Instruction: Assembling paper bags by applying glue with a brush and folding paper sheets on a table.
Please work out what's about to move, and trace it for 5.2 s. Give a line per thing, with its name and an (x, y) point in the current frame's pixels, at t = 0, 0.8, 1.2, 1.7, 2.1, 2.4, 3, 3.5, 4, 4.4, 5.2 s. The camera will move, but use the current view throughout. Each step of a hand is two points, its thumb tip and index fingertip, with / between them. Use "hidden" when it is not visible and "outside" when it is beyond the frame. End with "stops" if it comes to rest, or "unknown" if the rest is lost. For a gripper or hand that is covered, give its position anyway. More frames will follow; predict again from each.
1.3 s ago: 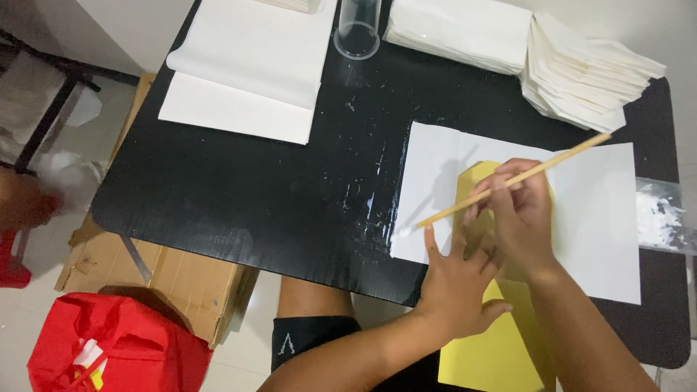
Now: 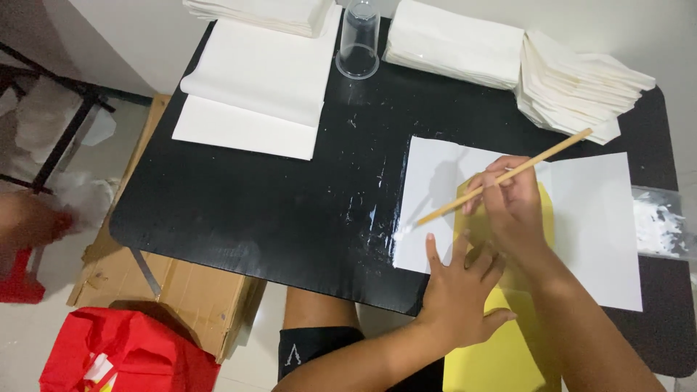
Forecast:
wooden-handled glue brush: (497, 181) (509, 162) (496, 146) (504, 125) (512, 126) (528, 125) outside outside outside (590, 144) (508, 122)
right hand: (487, 173)/(492, 171) (498, 156)/(502, 153) (487, 140)/(495, 144) (494, 117)/(498, 125) (503, 119)/(506, 126) (513, 121)/(516, 126) outside outside outside (559, 142)/(579, 142) (489, 122)/(498, 123)

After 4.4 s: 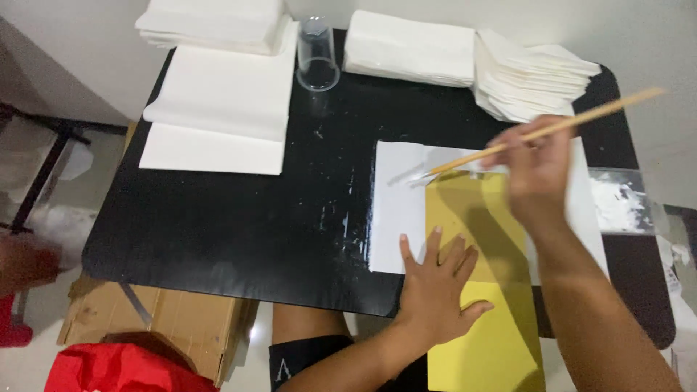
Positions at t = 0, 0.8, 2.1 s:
wooden-handled glue brush: (536, 134) (460, 120) (467, 100)
right hand: (508, 135)/(525, 133) (443, 122)/(451, 122) (454, 100)/(461, 100)

